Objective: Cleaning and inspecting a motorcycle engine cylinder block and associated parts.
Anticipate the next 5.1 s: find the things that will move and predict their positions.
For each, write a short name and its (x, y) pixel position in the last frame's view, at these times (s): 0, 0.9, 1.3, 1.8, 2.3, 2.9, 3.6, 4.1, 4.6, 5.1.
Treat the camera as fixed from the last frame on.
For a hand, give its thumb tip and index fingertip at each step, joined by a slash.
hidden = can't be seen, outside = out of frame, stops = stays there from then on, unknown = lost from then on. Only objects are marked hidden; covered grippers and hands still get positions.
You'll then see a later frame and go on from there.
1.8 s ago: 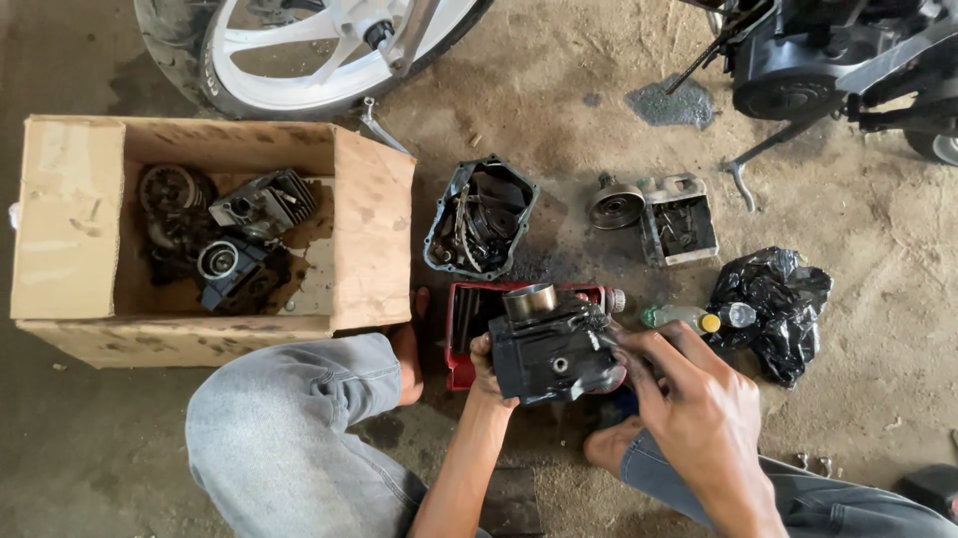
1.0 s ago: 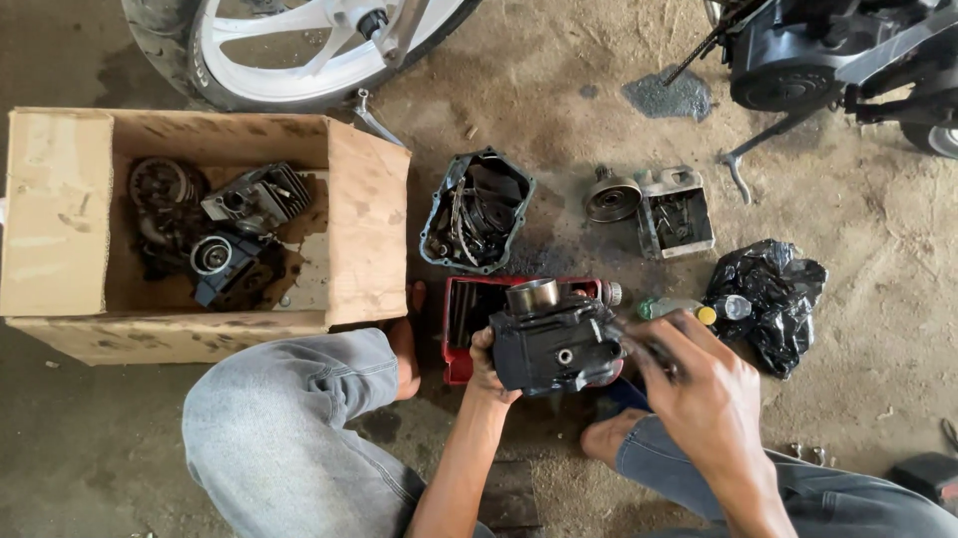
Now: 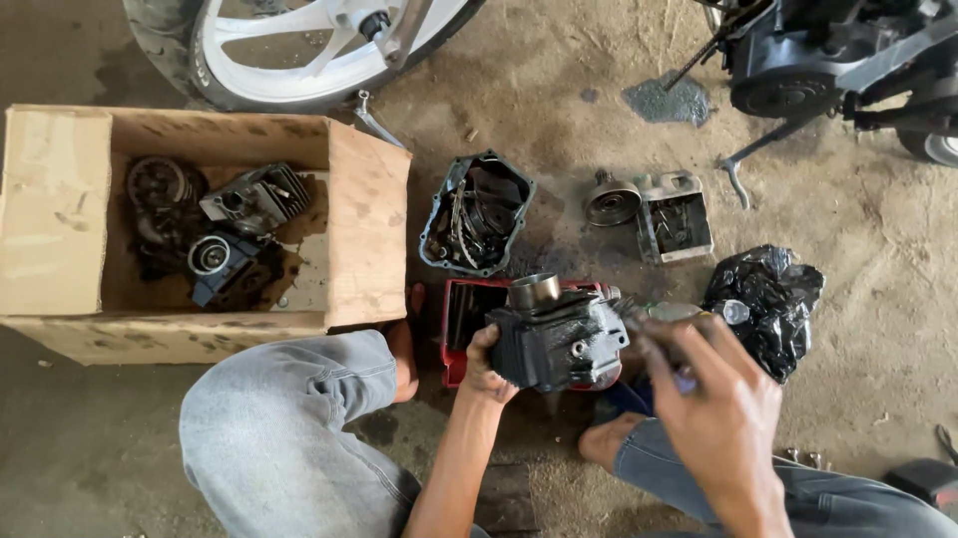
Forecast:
black finned engine cylinder block: (555, 338) (556, 334) (560, 337) (559, 340) (557, 347) (560, 339) (562, 347) (563, 353) (570, 355) (594, 341)
small black cleaning brush: (662, 348) (624, 356) (661, 336) (646, 349) (637, 350) (628, 353) (658, 372) (703, 326) hidden hidden
left hand: (492, 330)/(530, 312) (499, 332)/(527, 315) (507, 332)/(532, 292) (501, 336)/(535, 319) (497, 342)/(532, 312) (504, 333)/(539, 317) (497, 339)/(542, 314) (493, 347)/(538, 316) (534, 351)/(538, 312) (510, 333)/(549, 299)
right hand: (648, 345)/(646, 323) (609, 347)/(617, 341) (650, 333)/(656, 322) (632, 345)/(642, 346) (634, 350)/(643, 343) (611, 358)/(622, 336) (639, 373)/(650, 359) (695, 328)/(710, 317) (621, 409)/(609, 313) (610, 392)/(651, 324)

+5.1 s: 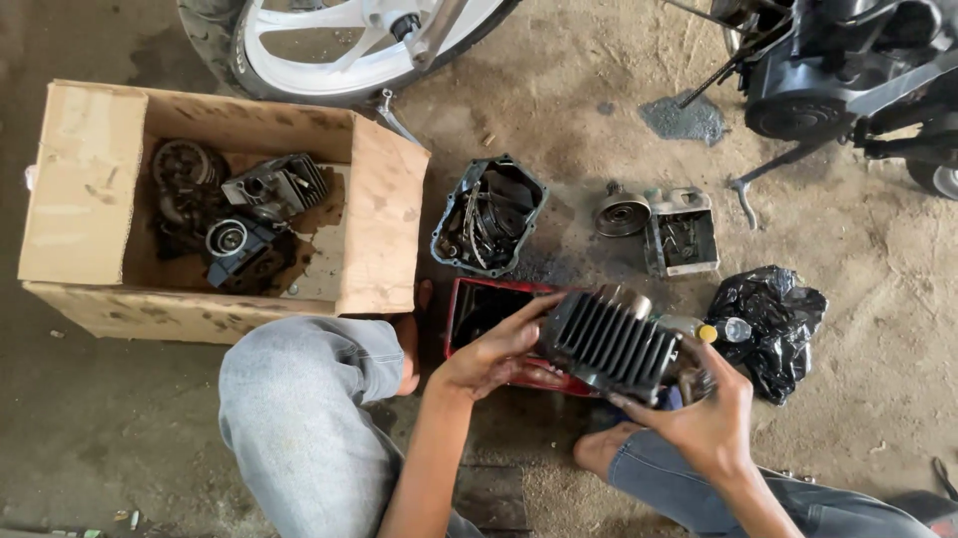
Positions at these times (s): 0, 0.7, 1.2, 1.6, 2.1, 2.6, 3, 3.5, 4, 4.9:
black finned engine cylinder block: (611, 344) (568, 318) (518, 316) (538, 334) (553, 335) (556, 331) (562, 332) (568, 338) (564, 336) (558, 339)
clear plastic bottle with yellow cap: (683, 327) (683, 327) (683, 327) (683, 327) (691, 307) (656, 345) (665, 370) (656, 362) (664, 381) (673, 303)
left hand: (531, 329)/(568, 301) (554, 330)/(545, 308) (500, 301)/(513, 298) (512, 291)/(528, 289) (540, 301)/(534, 294) (545, 308)/(540, 289) (552, 310)/(535, 298) (561, 314)/(545, 301) (555, 313)/(545, 299) (546, 312)/(540, 306)
right hand: (622, 396)/(666, 332) (569, 360)/(614, 333) (637, 392)/(657, 368) (653, 370)/(680, 352) (667, 320)/(693, 310) (728, 407)/(705, 313) (753, 425)/(739, 351) (746, 413)/(725, 361) (726, 451)/(715, 372) (707, 340)/(727, 331)

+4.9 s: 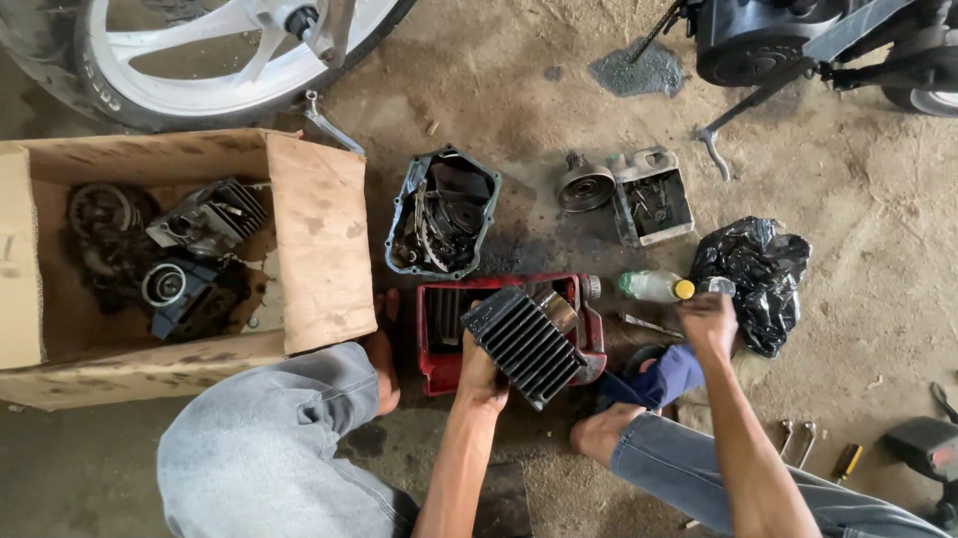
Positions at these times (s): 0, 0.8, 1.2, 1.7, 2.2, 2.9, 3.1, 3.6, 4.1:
black finned engine cylinder block: (524, 344) (528, 339) (524, 343) (531, 338) stops
small black cleaning brush: hidden hidden (726, 281) (626, 379) (611, 400) (682, 331) (645, 376) (629, 372) (664, 343)
right hand: (684, 307)/(704, 295) (690, 339)/(696, 322) (711, 302)/(716, 295) (581, 388)/(580, 377) (587, 388)/(569, 390) (640, 341)/(643, 333) (596, 386)/(604, 371) (585, 376)/(584, 378) (627, 353)/(630, 349)

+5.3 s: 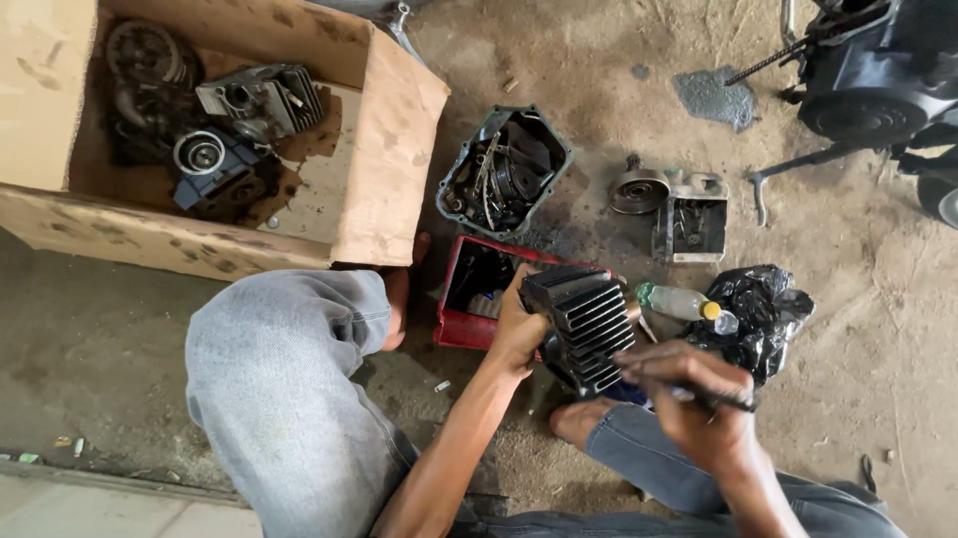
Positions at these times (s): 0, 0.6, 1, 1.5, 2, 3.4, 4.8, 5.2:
small black cleaning brush: (692, 389) (703, 365) (672, 396) (749, 357) (705, 365) (742, 352) (737, 346) (763, 343)
left hand: (572, 308)/(557, 286) (571, 306)/(560, 285) (573, 305)/(564, 282) (575, 304)/(558, 291) (578, 308)/(558, 290) (583, 313)/(566, 299) (580, 329)/(565, 298) (578, 324)/(564, 294)
right hand: (637, 379)/(636, 377) (641, 368)/(653, 363) (631, 382)/(633, 379) (684, 350)/(694, 346) (639, 367)/(650, 370) (693, 348)/(705, 344) (675, 345)/(690, 348) (691, 337)/(710, 337)

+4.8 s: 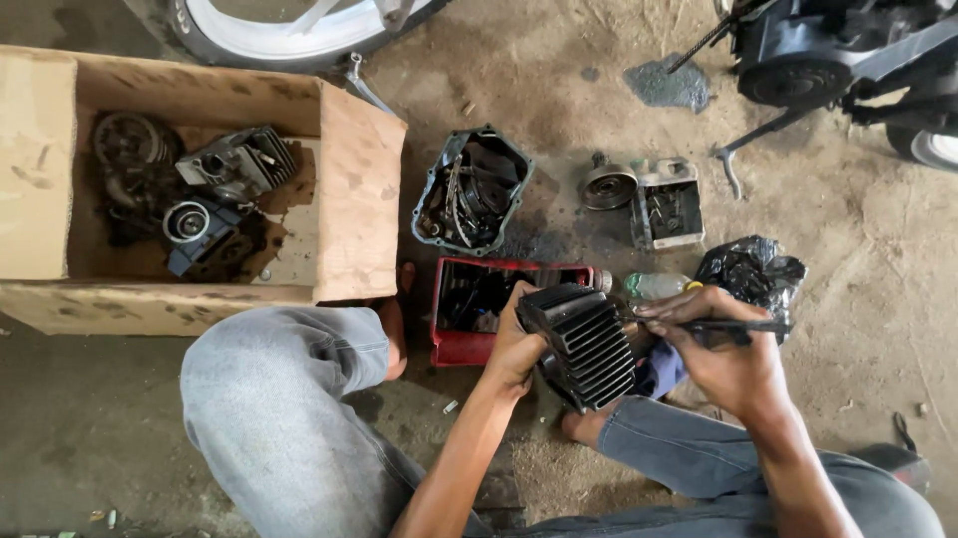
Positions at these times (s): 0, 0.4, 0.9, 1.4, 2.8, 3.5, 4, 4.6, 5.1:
black finned engine cylinder block: (578, 345) (574, 347) (572, 325) (569, 324) (541, 284) (549, 295) (557, 303) (555, 324) (543, 320)
small black cleaning brush: (711, 324) (738, 317) (709, 308) (717, 282) (634, 351) (646, 344) (650, 313) (616, 313) (636, 320)
left hand: (570, 330)/(550, 303) (567, 326)/(548, 299) (568, 325)/(535, 282) (561, 325)/(533, 285) (525, 280)/(505, 233) (524, 291)/(519, 247) (522, 307)/(533, 255) (512, 331)/(561, 282) (508, 319)/(555, 279)
right hand: (652, 332)/(664, 333) (667, 322)/(684, 319) (644, 330)/(664, 323) (679, 298)/(701, 296) (634, 342)/(626, 323) (637, 346)/(637, 315) (648, 328)/(647, 303) (616, 329)/(615, 308) (624, 328)/(624, 305)

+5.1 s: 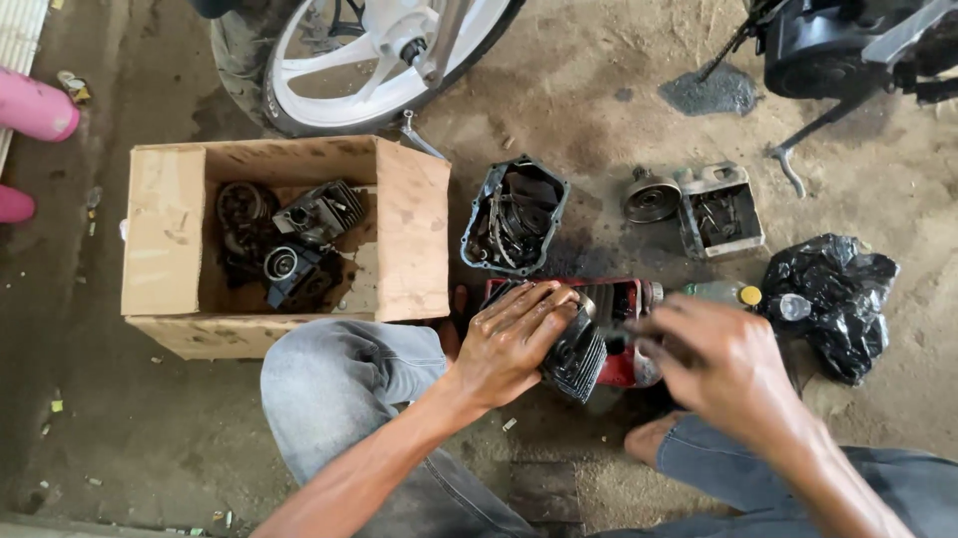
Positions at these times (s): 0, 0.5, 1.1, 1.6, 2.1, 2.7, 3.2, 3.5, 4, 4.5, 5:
black finned engine cylinder block: (566, 344) (570, 347) (577, 344) (574, 348) (575, 342) (575, 340) (576, 348) (576, 342) (573, 336) (573, 336) (570, 324)
small black cleaning brush: (659, 341) (622, 362) (625, 383) (614, 365) (614, 345) (610, 353) (645, 326) (627, 333) (618, 332) (627, 346) (608, 368)
left hand: (536, 344)/(570, 305) (538, 358)/(578, 306) (548, 344)/(561, 293) (549, 352)/(558, 303) (532, 345)/(558, 303) (533, 339)/(555, 301) (535, 346)/(556, 311) (543, 337)/(555, 301) (539, 333)/(552, 295) (543, 333)/(555, 292) (552, 331)/(550, 283)
right hand: (647, 350)/(644, 326) (628, 365)/(627, 340) (635, 380)/(631, 364) (635, 366)/(620, 338) (627, 359)/(610, 327) (623, 357)/(615, 327) (650, 342)/(649, 325) (638, 350)/(628, 334) (638, 348)/(623, 324) (645, 362)/(631, 339) (625, 380)/(612, 351)

